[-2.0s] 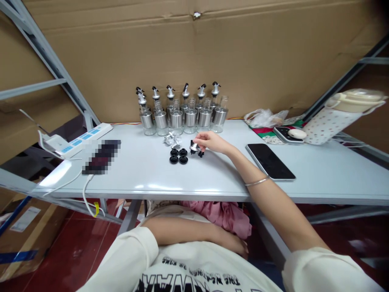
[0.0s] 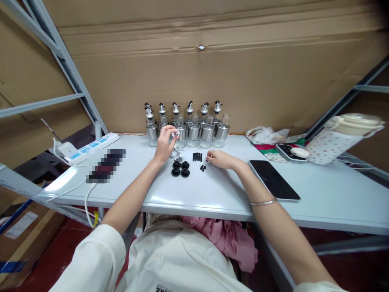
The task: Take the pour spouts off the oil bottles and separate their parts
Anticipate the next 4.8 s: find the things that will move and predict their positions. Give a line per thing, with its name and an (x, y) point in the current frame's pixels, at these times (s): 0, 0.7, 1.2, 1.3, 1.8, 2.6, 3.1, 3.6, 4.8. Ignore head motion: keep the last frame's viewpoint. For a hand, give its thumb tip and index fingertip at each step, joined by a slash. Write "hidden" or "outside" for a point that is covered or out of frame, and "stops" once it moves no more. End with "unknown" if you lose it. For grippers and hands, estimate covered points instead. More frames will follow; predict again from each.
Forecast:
silver pour spout: (174, 135) (185, 143) (183, 141) (184, 142) (183, 142) (185, 145) stops
tiny black spout cap: (207, 159) (204, 162) (202, 164) (203, 165) stops
left hand: (179, 136)/(179, 133) (187, 143)/(184, 143) (184, 142)/(182, 141) (184, 142)/(182, 141) (184, 142)/(182, 141) (186, 142)/(183, 142) (185, 139)/(182, 141) (185, 141)/(185, 140) (183, 141)/(179, 144)
right hand: (208, 157)/(209, 162) (204, 161)/(205, 165) (205, 166)/(201, 165) (205, 165)/(202, 165) (206, 165)/(205, 165) (199, 157)/(204, 163) (185, 141)/(187, 143) (192, 140)/(191, 139) (190, 138)/(194, 142)

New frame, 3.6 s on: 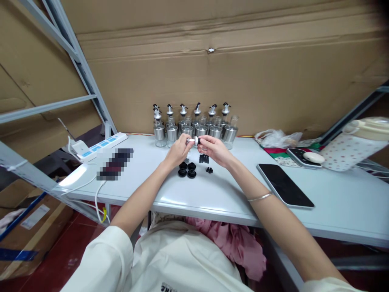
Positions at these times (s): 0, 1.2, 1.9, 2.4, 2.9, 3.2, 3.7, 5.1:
silver pour spout: (194, 141) (193, 143) (201, 147) (202, 148) (201, 149) (196, 145) (189, 147) (179, 150)
round black spout stopper: (199, 141) (198, 144) (205, 147) (203, 146) (201, 146) (200, 146) (196, 146) (201, 140)
left hand: (193, 142)/(192, 141) (190, 142)/(186, 145) (201, 148)/(196, 149) (201, 151)/(199, 146) (201, 148)/(193, 152) (197, 139)/(187, 151) (194, 138)/(182, 149) (180, 148)/(177, 149)
right hand: (200, 141)/(198, 140) (198, 139)/(202, 143) (202, 138)/(204, 147) (202, 143)/(207, 152) (199, 141)/(206, 151) (201, 137)/(207, 153) (190, 148)/(198, 154) (202, 144)/(199, 138)

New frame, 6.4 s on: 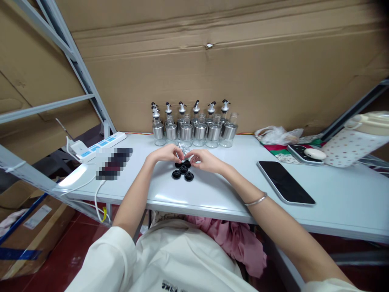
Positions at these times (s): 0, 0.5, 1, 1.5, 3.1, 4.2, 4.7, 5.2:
glass oil bottle with steel sleeve: (159, 132) (159, 132) (159, 132) (159, 132) (158, 133) (175, 137) (176, 136) (174, 139)
silver pour spout: (156, 113) (156, 113) (156, 113) (156, 113) (155, 114) (196, 147) stops
left hand: (180, 163)/(183, 161) (181, 164)/(182, 161) (183, 167)/(183, 162) (183, 167)/(183, 162) (164, 140)/(155, 135) (173, 133)/(179, 129) (173, 135)/(178, 129) (176, 142)/(179, 134)
right hand: (195, 164)/(185, 161) (191, 164)/(187, 161) (187, 169)/(193, 166) (197, 173)/(191, 171) (202, 154)/(197, 155) (193, 147)/(196, 152) (190, 145)/(196, 147) (189, 148)/(193, 144)

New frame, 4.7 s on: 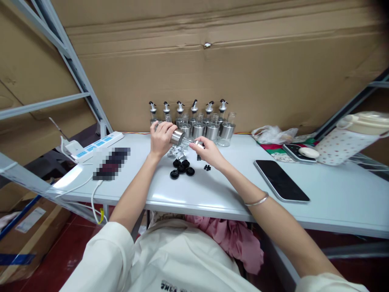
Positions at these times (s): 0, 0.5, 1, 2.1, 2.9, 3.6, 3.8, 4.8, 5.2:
glass oil bottle with steel sleeve: (174, 135) (172, 138) (172, 139) (168, 134) (152, 133) (156, 132) stops
silver pour spout: (197, 144) (196, 146) (195, 144) (195, 145) (207, 136) (205, 138) (205, 139) (196, 146) (192, 148)
left hand: (171, 135)/(176, 128) (174, 142)/(177, 133) (174, 145)/(177, 134) (165, 133)/(167, 126) (158, 137)/(149, 128) (168, 145)/(152, 133) (168, 144)/(150, 133) (195, 151)/(196, 142) (191, 150)/(191, 147)
right hand: (188, 144)/(194, 146) (187, 147)/(191, 144) (187, 149)/(190, 139) (188, 148)/(191, 139) (200, 139)/(204, 131) (198, 141)/(202, 133) (198, 141)/(202, 133) (190, 149)/(196, 144) (194, 146)/(198, 148)

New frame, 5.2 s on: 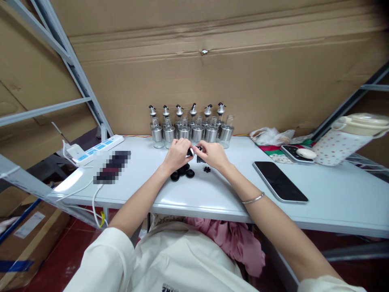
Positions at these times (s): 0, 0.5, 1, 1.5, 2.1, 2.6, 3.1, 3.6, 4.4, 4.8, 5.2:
black spout lever: (199, 148) (197, 150) (204, 143) hidden hidden hidden hidden (219, 133) (211, 159) (208, 158) (208, 161)
left hand: (191, 153)/(190, 150) (194, 157)/(189, 157) (195, 154)/(190, 156) (190, 152)/(187, 157) (186, 156)/(191, 157) (186, 156)/(190, 158) (186, 156)/(190, 158) (184, 153)/(189, 151) (183, 154)/(187, 154) stops
right hand: (193, 148)/(198, 150) (190, 153)/(193, 151) (207, 146)/(206, 151) (282, 148)/(282, 144) (297, 148)/(314, 152) (290, 150)/(313, 152) (291, 151)/(310, 151) (222, 133)/(218, 133) (204, 153)/(211, 155) (212, 154)/(208, 156) (206, 158)/(205, 156)

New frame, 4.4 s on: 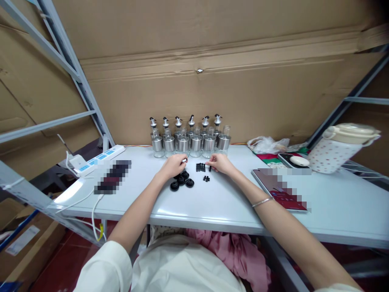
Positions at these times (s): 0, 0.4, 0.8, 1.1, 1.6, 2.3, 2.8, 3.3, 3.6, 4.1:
right hand: (203, 163)/(210, 164) (210, 163)/(207, 165) (205, 167)/(204, 166) (202, 165)/(201, 164) (201, 165)/(200, 166) (194, 166)/(196, 165) (194, 165)/(194, 166) (196, 165)/(195, 167) (195, 163)/(195, 164) (190, 162)/(188, 164)

